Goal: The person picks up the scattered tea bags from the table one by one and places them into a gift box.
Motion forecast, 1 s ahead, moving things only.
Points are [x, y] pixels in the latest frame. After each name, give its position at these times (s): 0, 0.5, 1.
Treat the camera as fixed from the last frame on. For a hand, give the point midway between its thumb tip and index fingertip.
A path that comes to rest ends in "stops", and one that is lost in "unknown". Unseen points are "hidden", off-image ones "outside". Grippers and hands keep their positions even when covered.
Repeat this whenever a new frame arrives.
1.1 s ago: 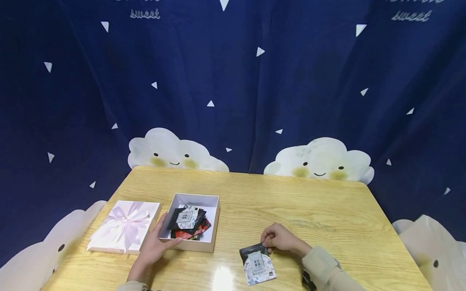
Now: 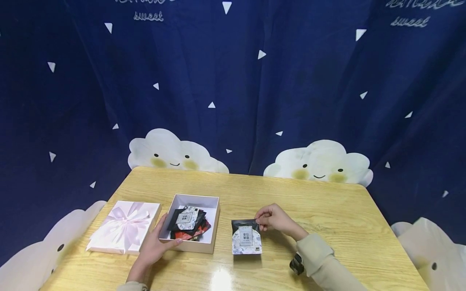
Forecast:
black and white tea bag packet: [246, 237] [224, 219] hidden
right hand: [257, 221] [239, 207] unknown

